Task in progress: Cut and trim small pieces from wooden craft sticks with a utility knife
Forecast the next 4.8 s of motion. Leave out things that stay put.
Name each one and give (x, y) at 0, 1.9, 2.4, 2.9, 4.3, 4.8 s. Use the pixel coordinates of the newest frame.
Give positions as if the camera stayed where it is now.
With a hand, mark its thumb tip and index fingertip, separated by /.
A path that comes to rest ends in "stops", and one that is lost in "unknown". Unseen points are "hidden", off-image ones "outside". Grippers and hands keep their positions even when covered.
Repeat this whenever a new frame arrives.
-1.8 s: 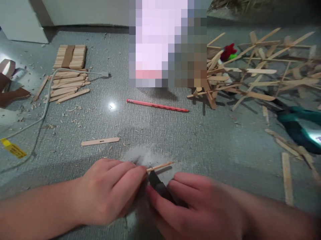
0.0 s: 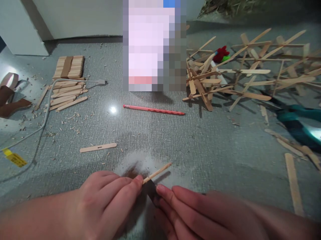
wooden craft stick: (149, 177) (148, 186) (137, 170) (143, 162) (142, 163) (140, 163)
yellow and black utility knife: hidden hidden (156, 209) (224, 224) (229, 203) (233, 207)
left hand: (127, 201)/(140, 186) (134, 201)/(141, 189) (127, 188)/(132, 184) (129, 163)/(133, 172) (127, 164)/(134, 161) (128, 164)/(131, 165)

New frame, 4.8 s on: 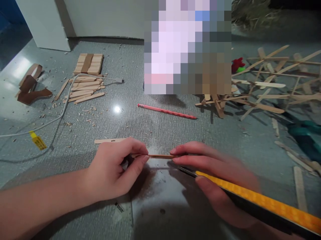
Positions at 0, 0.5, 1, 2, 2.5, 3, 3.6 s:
wooden craft stick: (155, 157) (162, 166) (155, 164) (152, 172) stops
yellow and black utility knife: (248, 201) (255, 212) (260, 191) (211, 193) (206, 197) (200, 199) (199, 199)
left hand: (143, 156)/(147, 157) (146, 178)/(148, 178) (148, 178)/(148, 179) (154, 182)/(166, 154) stops
right hand: (194, 176)/(174, 166) (208, 192)/(188, 181) (226, 175)/(194, 165) (168, 171)/(164, 174) (168, 175)/(161, 178) (166, 177)/(157, 180) (168, 179)/(157, 180)

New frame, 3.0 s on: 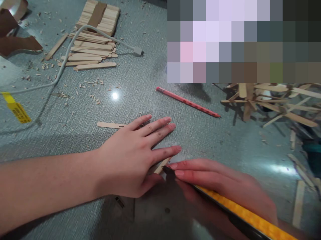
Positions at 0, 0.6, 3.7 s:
yellow and black utility knife: (238, 213) (233, 211) (228, 219)
right hand: (181, 176)/(175, 180) (183, 178)/(175, 180) (186, 183)/(177, 188)

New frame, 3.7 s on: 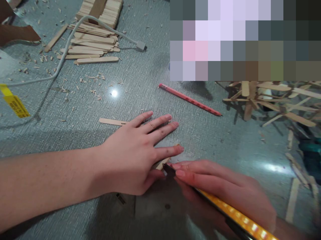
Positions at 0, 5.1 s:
wooden craft stick: (160, 165) (178, 158)
yellow and black utility knife: (231, 215) (293, 200)
left hand: (163, 173)/(182, 150) (167, 162)/(164, 163)
right hand: (187, 180)/(179, 185) (216, 167)/(214, 167)

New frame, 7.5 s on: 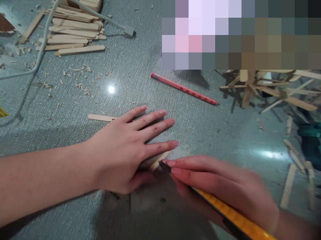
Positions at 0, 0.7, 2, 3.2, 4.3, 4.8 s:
wooden craft stick: (155, 165) (156, 164) (169, 138) (172, 145) (163, 165) (169, 148)
yellow and black utility knife: (228, 215) hidden outside (242, 239) outside outside
left hand: (152, 175)/(176, 146) (154, 178)/(176, 146) (164, 168)/(177, 166) (178, 186)/(179, 183) (155, 152)/(166, 156) (156, 152)/(159, 147)

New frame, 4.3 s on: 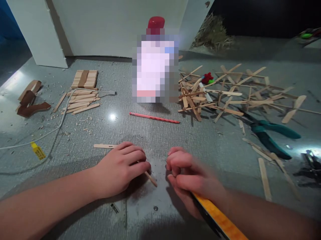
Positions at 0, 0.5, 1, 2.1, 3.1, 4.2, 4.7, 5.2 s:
wooden craft stick: (148, 176) (149, 162) (151, 165) (151, 161) (148, 169) (152, 167) (149, 160) (145, 169)
yellow and black utility knife: (211, 215) (208, 210) (206, 209) (210, 203) (206, 200) (207, 196) (208, 194) (209, 193)
left hand: (140, 167)/(150, 169) (140, 166)/(144, 163) (145, 174)/(146, 171) (144, 170)/(151, 160) (144, 174)/(154, 167) (146, 173)/(149, 169) (143, 172)/(155, 164) (148, 177)/(154, 161)
right hand: (173, 177)/(176, 192) (172, 175)/(165, 181) (169, 176)/(161, 180) (171, 166)/(166, 174) (168, 168)/(165, 176) (169, 165)/(165, 171) stops

